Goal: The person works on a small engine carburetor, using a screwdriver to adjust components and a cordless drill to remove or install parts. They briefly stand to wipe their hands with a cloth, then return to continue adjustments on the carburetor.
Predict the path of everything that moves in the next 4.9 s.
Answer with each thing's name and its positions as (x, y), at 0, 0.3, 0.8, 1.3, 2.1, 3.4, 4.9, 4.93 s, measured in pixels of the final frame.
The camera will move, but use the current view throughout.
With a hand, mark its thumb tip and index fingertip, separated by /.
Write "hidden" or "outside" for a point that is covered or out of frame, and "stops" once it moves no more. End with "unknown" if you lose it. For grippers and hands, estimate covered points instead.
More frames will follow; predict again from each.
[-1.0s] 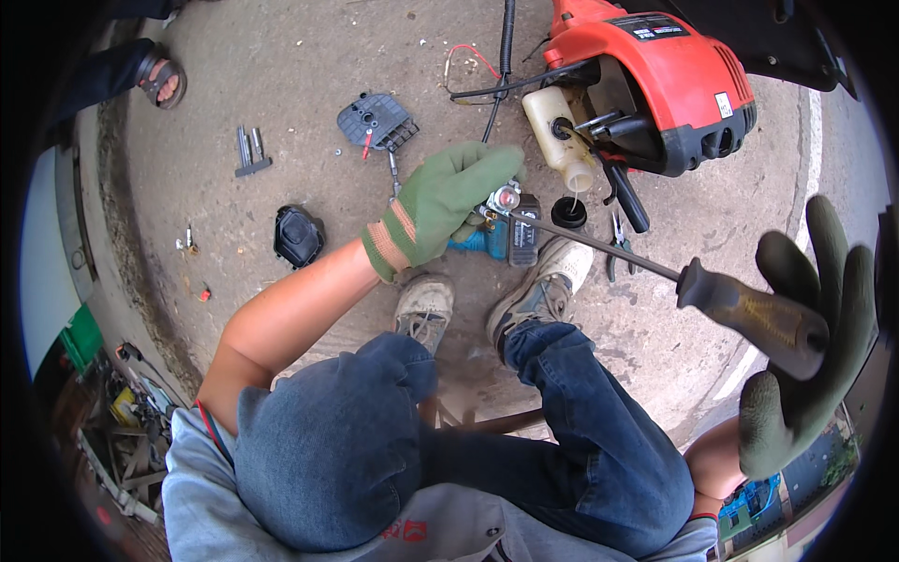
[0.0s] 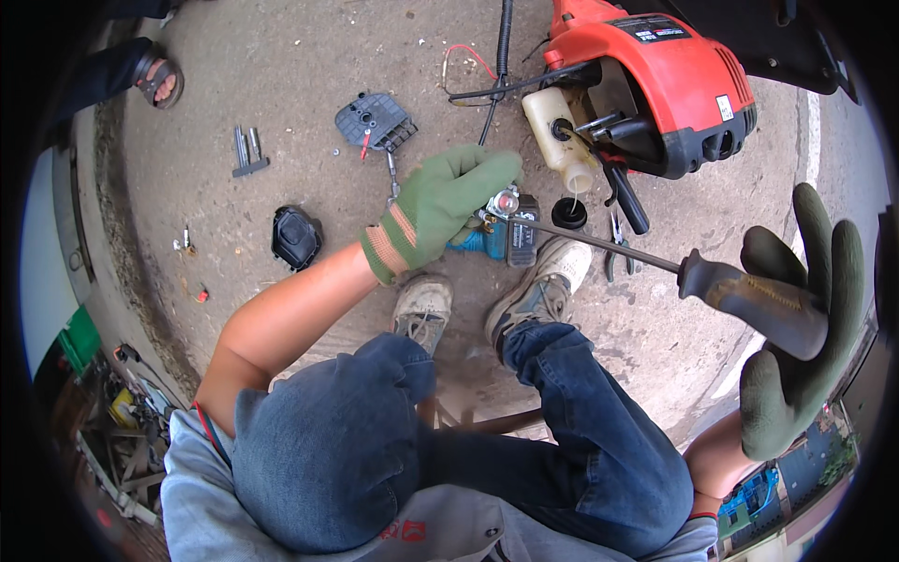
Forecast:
long screwdriver with dark handle: (691, 274) (691, 294) (688, 295) (692, 288) (699, 291) (673, 274) (678, 292) (684, 283)
right hand: (777, 364)/(822, 236) (767, 401)/(824, 248) (784, 367)/(814, 249) (777, 356)/(837, 242) (757, 377)/(836, 266) (767, 382)/(815, 233) (777, 394)/(818, 265) (778, 392)/(829, 258)

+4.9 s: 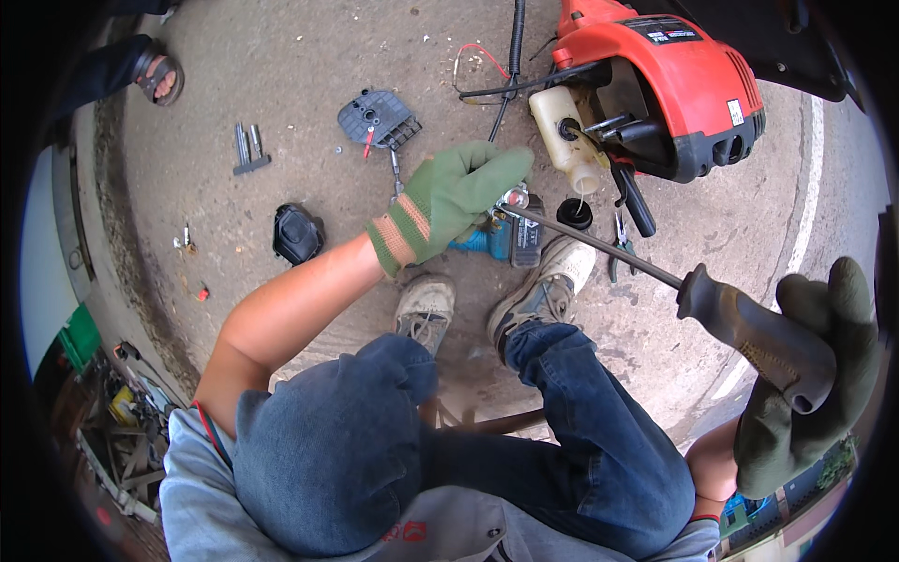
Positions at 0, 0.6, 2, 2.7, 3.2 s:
long screwdriver with dark handle: (691, 289) (684, 300) (683, 304) (722, 282) (695, 284)
right hand: (781, 398)/(834, 266) (784, 385)/(816, 274) (767, 393)/(826, 286) (789, 415)/(860, 299) (768, 413)/(808, 289)

